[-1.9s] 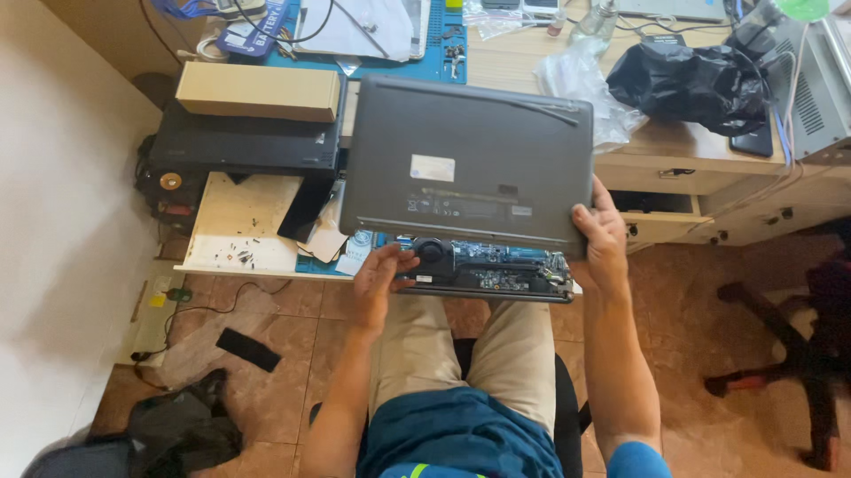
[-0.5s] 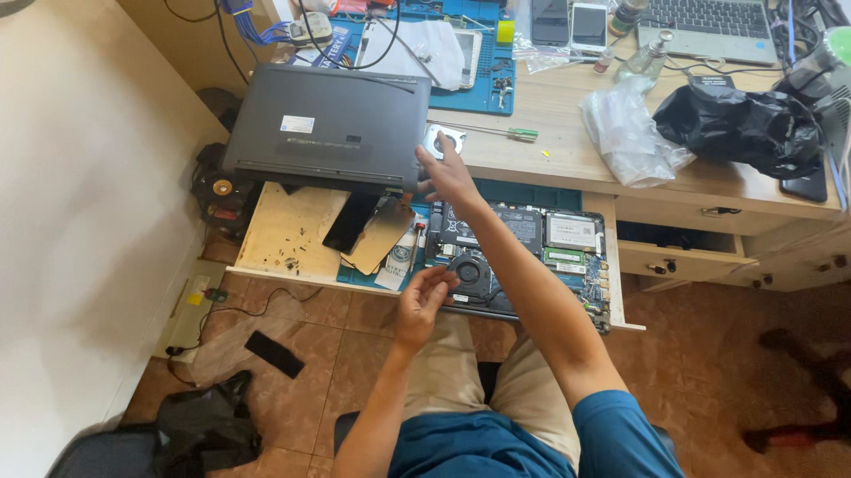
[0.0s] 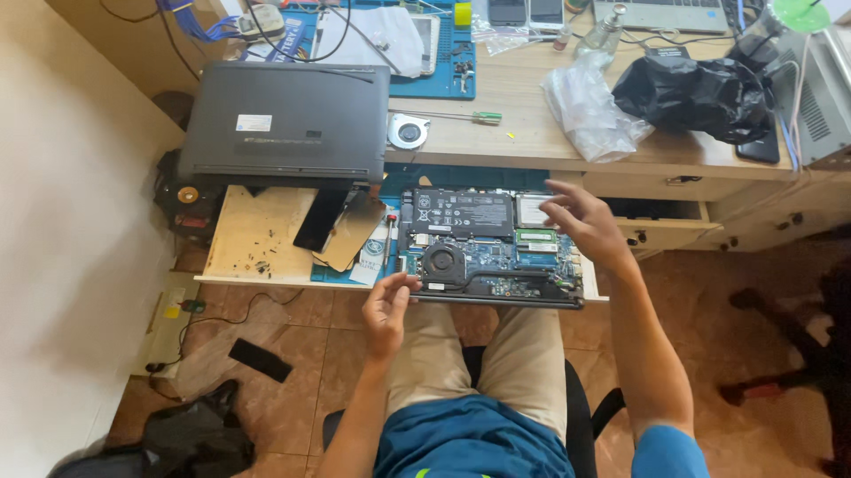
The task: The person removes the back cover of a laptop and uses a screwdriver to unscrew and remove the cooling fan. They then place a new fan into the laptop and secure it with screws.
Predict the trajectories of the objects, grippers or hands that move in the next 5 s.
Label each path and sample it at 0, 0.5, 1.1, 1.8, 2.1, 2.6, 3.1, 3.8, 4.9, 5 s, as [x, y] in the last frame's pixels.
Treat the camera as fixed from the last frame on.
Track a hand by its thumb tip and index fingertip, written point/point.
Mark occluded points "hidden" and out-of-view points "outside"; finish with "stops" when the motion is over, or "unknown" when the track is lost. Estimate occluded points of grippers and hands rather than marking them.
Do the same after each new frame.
long green-handled screwdriver: [449, 116] [449, 116] [446, 107] [502, 103] [572, 125] [610, 173] [615, 188] [587, 208] [513, 107] [502, 106]
left hand: [404, 288]/[405, 274] [401, 277]/[400, 264] [434, 245]/[433, 229] [422, 253]/[424, 242] [428, 244]/[428, 236] [461, 255]/[450, 221] [472, 260]/[459, 225] [416, 252]/[422, 237] [424, 256]/[423, 246] [426, 258]/[422, 247]
right hand: [547, 207]/[546, 182] [606, 250]/[608, 234] [491, 120]/[487, 101] [549, 120]/[549, 112] [618, 146]/[628, 132] [642, 168]/[656, 153] [645, 187]/[659, 173] [611, 213]/[621, 196] [521, 138]/[516, 134] [508, 147]/[500, 144]

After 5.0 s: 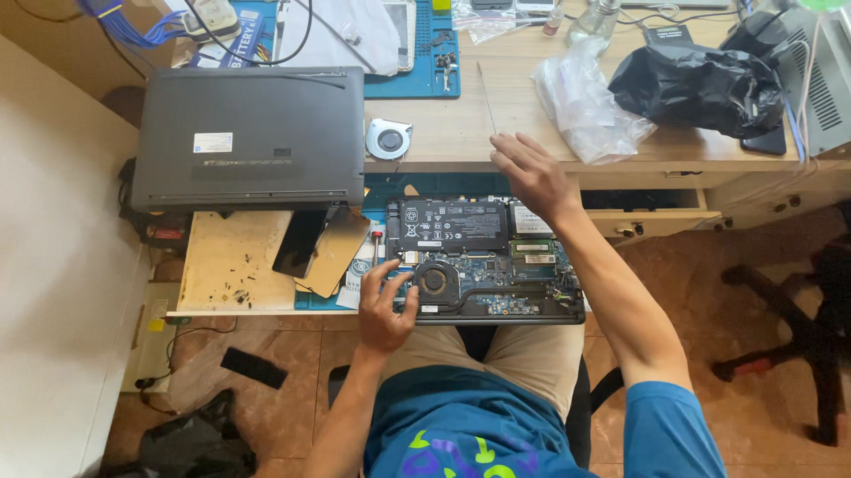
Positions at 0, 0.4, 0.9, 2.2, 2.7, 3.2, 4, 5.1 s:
left hand: [415, 287]/[411, 274] [413, 286]/[409, 275] [418, 286]/[412, 272] [420, 286]/[411, 271] [419, 287]/[412, 271] [415, 281]/[411, 269] [417, 271]/[415, 270] [416, 265]/[416, 263]
right hand: [499, 159]/[490, 156] [483, 165]/[475, 138] [436, 259]/[437, 255] [432, 259]/[435, 254] [431, 256]/[438, 256] [440, 251]/[435, 249] stops

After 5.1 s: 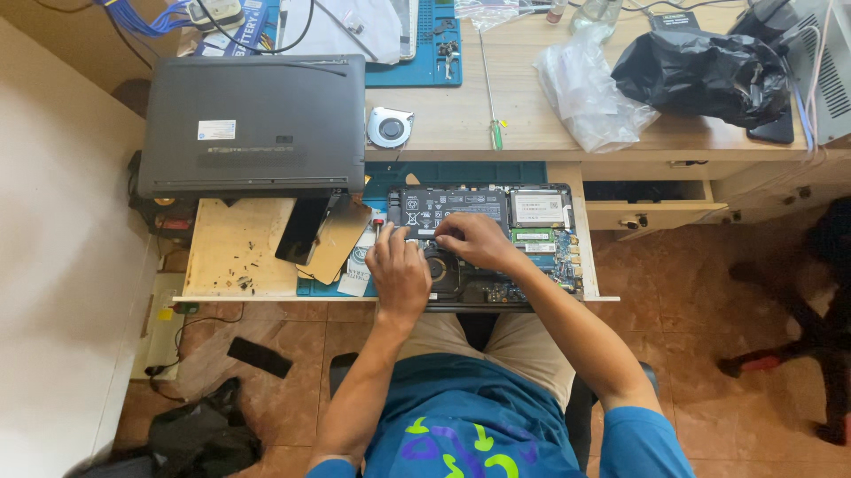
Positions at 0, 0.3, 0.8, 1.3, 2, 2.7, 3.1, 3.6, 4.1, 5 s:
left hand: [416, 252]/[416, 250] [418, 252]/[419, 251] [415, 247]/[414, 248] [417, 249]/[417, 251] [454, 292]/[404, 233] [455, 297]/[404, 233] [455, 297]/[403, 234] [454, 295]/[398, 236] [452, 292]/[398, 236] [420, 266]/[419, 260]
right hand: [436, 239]/[436, 235] [437, 239]/[436, 236] [436, 239]/[435, 236] [428, 245]/[433, 247] [433, 238]/[439, 242] [436, 243]/[437, 242] [436, 245]/[441, 246] [424, 252]/[424, 251] [411, 253]/[422, 252] [484, 139]/[510, 132]

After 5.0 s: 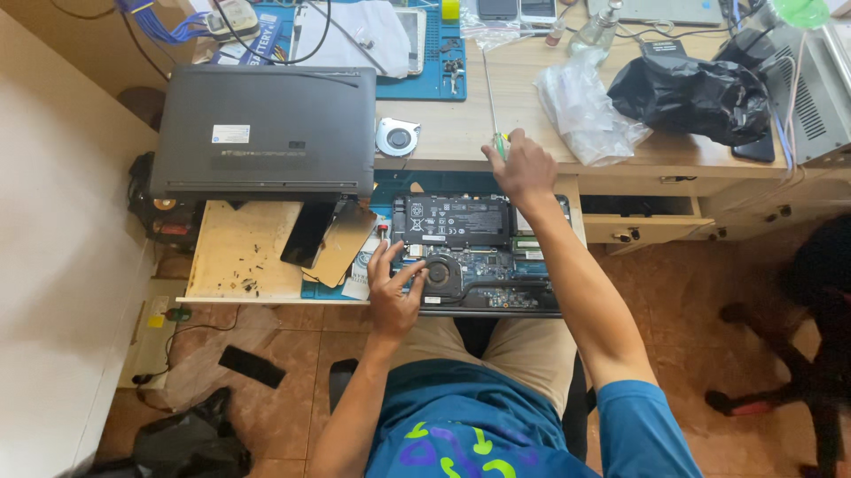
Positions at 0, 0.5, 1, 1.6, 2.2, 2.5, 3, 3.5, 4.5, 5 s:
long green-handled screwdriver: [493, 109] [531, 94] [589, 192] [483, 226] stops
left hand: [425, 269]/[424, 264] [424, 271]/[424, 264] [417, 271]/[423, 251] [435, 279]/[471, 244] [439, 279]/[468, 242] [440, 279]/[468, 242] [441, 278]/[467, 242] [443, 276]/[466, 242] [485, 238]/[486, 225] [481, 244]/[480, 221]
right hand: [488, 150]/[512, 144] [537, 119]/[548, 124] [626, 166]/[640, 163] [491, 206]/[500, 190] [485, 208]/[493, 191] [480, 211]/[497, 197] [473, 212]/[488, 182] [476, 212]/[470, 192] [490, 208]/[493, 167] [480, 212]/[488, 174]

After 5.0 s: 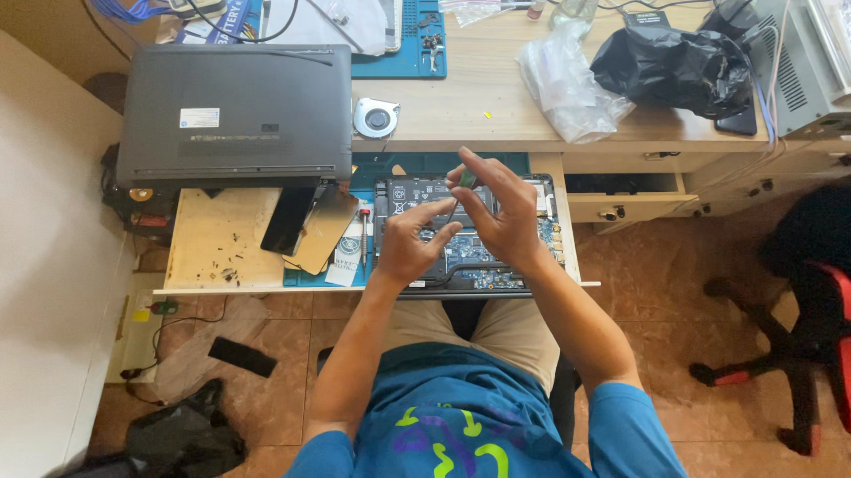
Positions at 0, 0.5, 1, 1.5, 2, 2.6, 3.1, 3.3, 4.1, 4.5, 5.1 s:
long green-handled screwdriver: [456, 204] [454, 207] [457, 209] [462, 207] [463, 205] [464, 204] [473, 201] [525, 185] [499, 184] [486, 187] [475, 198]
left hand: [461, 223]/[459, 199] [427, 244]/[437, 236] [434, 243]/[439, 241] [432, 244]/[438, 242] [428, 244]/[438, 242] [438, 243]/[439, 240] [438, 240]/[435, 240] [432, 211]/[428, 214] [421, 120]/[421, 121] [455, 181]/[472, 183] [437, 217]/[460, 223]
right hand: [457, 189]/[462, 149] [453, 198]/[463, 150] [457, 199]/[466, 155] [463, 195]/[475, 155] [462, 193]/[474, 153] [465, 192]/[477, 151] [479, 190]/[501, 145] [557, 171]/[618, 128] [510, 174]/[544, 132] [495, 177]/[523, 133] [473, 182]/[488, 146]

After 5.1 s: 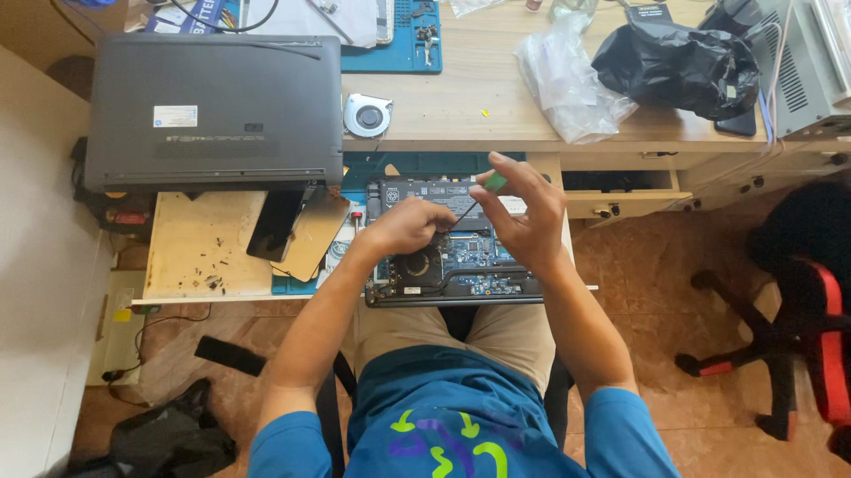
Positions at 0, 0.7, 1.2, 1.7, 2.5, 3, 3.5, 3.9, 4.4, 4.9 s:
long green-handled screwdriver: [475, 204] [463, 197] [461, 193] [464, 196] [471, 193] [471, 191] [472, 190] [474, 190] [480, 184] [548, 154]
left hand: [433, 221]/[457, 227] [458, 218]/[477, 206] [464, 206]/[469, 202] [472, 208]/[469, 198] [468, 216]/[468, 200] [444, 235]/[447, 227] [441, 233]/[446, 229] [441, 235]/[446, 230] [445, 229]/[445, 225] [412, 132]/[417, 133]
right hand: [475, 191]/[492, 154] [457, 177]/[461, 149] [458, 175]/[458, 136] [455, 185]/[471, 135] [468, 184]/[489, 125] [467, 178]/[491, 123] [469, 177]/[492, 120] [470, 177]/[496, 119] [478, 171]/[510, 113] [563, 139]/[629, 88]

